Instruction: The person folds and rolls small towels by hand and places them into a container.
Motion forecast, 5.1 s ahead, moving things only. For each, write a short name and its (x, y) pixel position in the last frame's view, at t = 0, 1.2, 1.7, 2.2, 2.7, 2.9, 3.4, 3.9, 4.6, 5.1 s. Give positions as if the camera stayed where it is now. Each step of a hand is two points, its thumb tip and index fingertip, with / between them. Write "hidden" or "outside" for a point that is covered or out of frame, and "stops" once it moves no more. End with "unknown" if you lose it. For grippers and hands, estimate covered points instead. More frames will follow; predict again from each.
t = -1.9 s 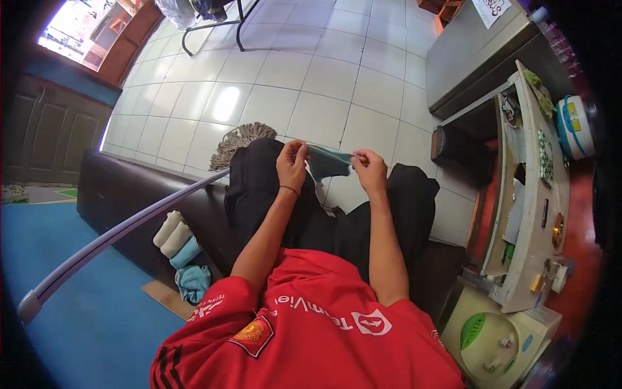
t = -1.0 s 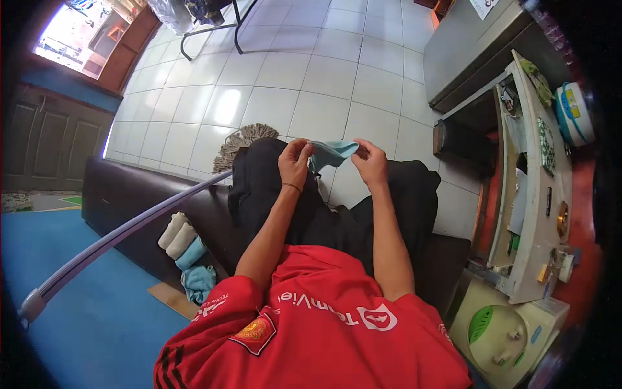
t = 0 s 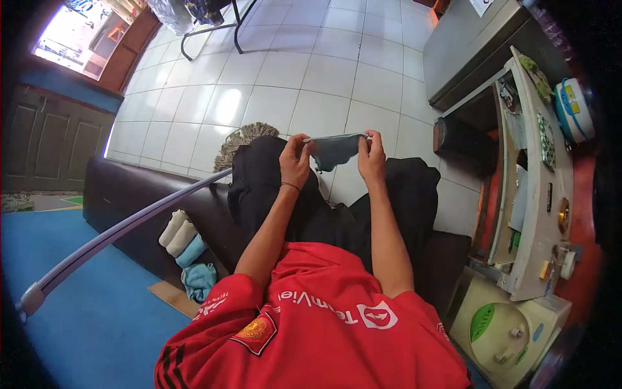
light blue small towel: (335, 151) (347, 159) (326, 152) (323, 149) (333, 155) (344, 159) (335, 155) (330, 154) (341, 162) (338, 159)
left hand: (310, 143)/(308, 139) (329, 157)/(320, 136) (317, 148)/(312, 128) (307, 143)/(301, 127) (305, 144)/(302, 136) (321, 155)/(312, 138) (310, 146)/(304, 134) (305, 141)/(302, 135) (320, 165)/(311, 156) (318, 166)/(313, 153)
right hand: (361, 138)/(365, 134) (367, 142)/(372, 136) (348, 161)/(344, 154) (339, 150)/(340, 146) (348, 141)/(352, 138) (354, 137)/(354, 136) (349, 150)/(349, 145) (352, 143)/(352, 145) (353, 150)/(352, 142) (355, 149)/(355, 142)

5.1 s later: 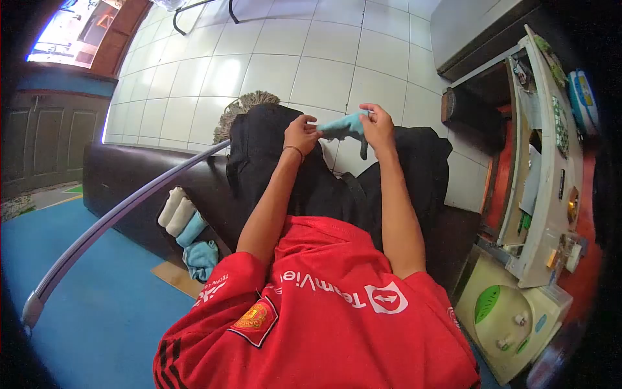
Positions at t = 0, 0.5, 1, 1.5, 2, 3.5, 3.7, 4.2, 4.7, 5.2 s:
light blue small towel: (343, 126) (339, 125) (339, 125) (342, 139) (346, 122) (222, 177) (246, 162) (249, 161) (214, 115) (259, 172)
left hand: (322, 134)/(316, 120) (317, 120)/(309, 115) (319, 116)/(308, 107) (322, 124)/(314, 115) (326, 128)/(324, 118) (185, 138)/(186, 129) (251, 126)/(255, 116) (268, 194)/(253, 196) (189, 139)/(190, 130) (234, 178)/(231, 178)
right hand: (362, 116)/(362, 108) (361, 115)/(360, 108) (357, 118)/(361, 108) (362, 126)/(367, 113) (364, 118)/(366, 108) (249, 157)/(251, 141) (268, 190)/(269, 175) (268, 149)/(276, 140) (229, 116)/(238, 100) (277, 156)/(290, 155)

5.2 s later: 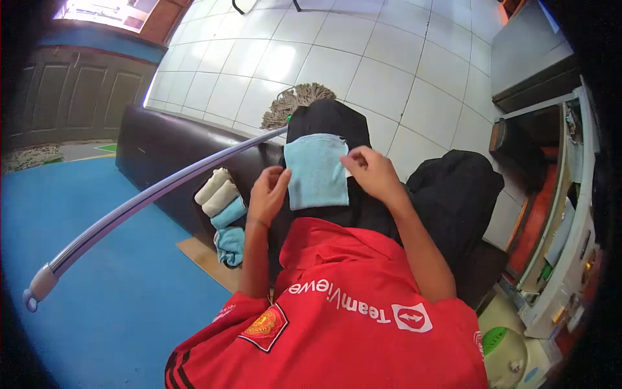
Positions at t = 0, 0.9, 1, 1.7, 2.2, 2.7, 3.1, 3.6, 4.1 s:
light blue small towel: (317, 172) (318, 172) (319, 171) (319, 172) (317, 171) (317, 169) (317, 169) (316, 158) (312, 155)
left hand: (289, 173)/(285, 172) (287, 150)/(282, 146) (286, 148)/(283, 146) (287, 144)/(286, 141) (279, 141)/(279, 141) (286, 137)/(280, 131) (287, 158)/(274, 154) (293, 151)/(294, 152) (291, 164)/(284, 147)
right hand: (341, 161)/(352, 162) (339, 152)/(343, 144) (338, 151)/(343, 143) (339, 147)/(344, 138) (341, 136)/(341, 137) (339, 131)/(342, 133) (347, 156)/(353, 153) (329, 168)/(329, 165) (332, 167)/(337, 152)

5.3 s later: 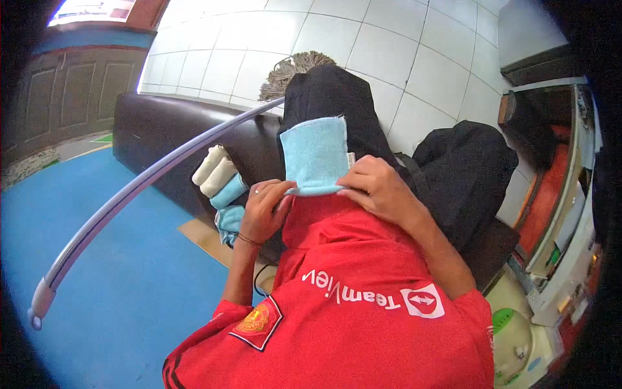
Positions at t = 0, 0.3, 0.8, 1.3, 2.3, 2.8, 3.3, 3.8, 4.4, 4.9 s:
light blue small towel: (316, 158) (315, 156) (317, 154) (318, 152) (329, 131) (330, 124) (229, 133) (237, 199) (239, 204) (233, 209)
light blue small towel: (228, 224) (228, 224) (228, 224) (228, 224) (228, 224) (228, 224) (228, 224) (228, 224) (241, 225) (249, 225)
left hand: (289, 199)/(294, 188) (283, 190)/(283, 180) (294, 195)/(294, 178) (283, 168)/(284, 161) (319, 141)/(321, 125) (339, 140)/(330, 113) (241, 129)/(239, 122) (243, 206)/(228, 193) (253, 212)/(238, 195) (244, 223)/(219, 221)
right hand: (349, 195)/(346, 183) (347, 178)/(342, 171) (350, 181)/(344, 167) (348, 156)/(346, 149) (368, 123)/(371, 116) (376, 125)/(381, 121) (380, 127)/(384, 123) (372, 132)/(376, 128) (373, 134)/(378, 129) (371, 138)/(377, 129)

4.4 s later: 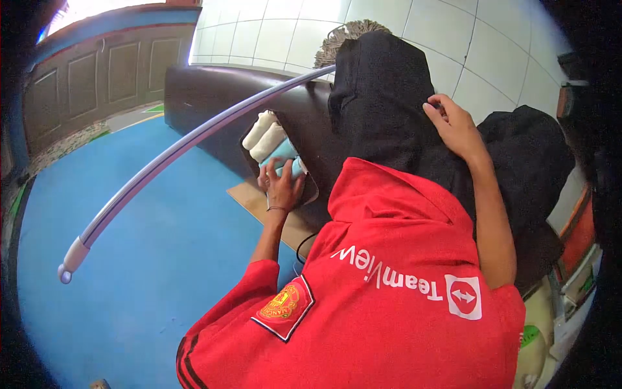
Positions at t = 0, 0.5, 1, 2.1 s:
light blue small towel: (288, 190) (295, 191) (291, 191) (325, 163)
left hand: (301, 178)/(287, 161) (292, 189)/(267, 185) (284, 189)/(260, 177) (260, 171)/(273, 167)
right hand: (427, 105)/(433, 101) (425, 109)/(431, 101) (426, 106)/(432, 98) (379, 164)/(375, 81)

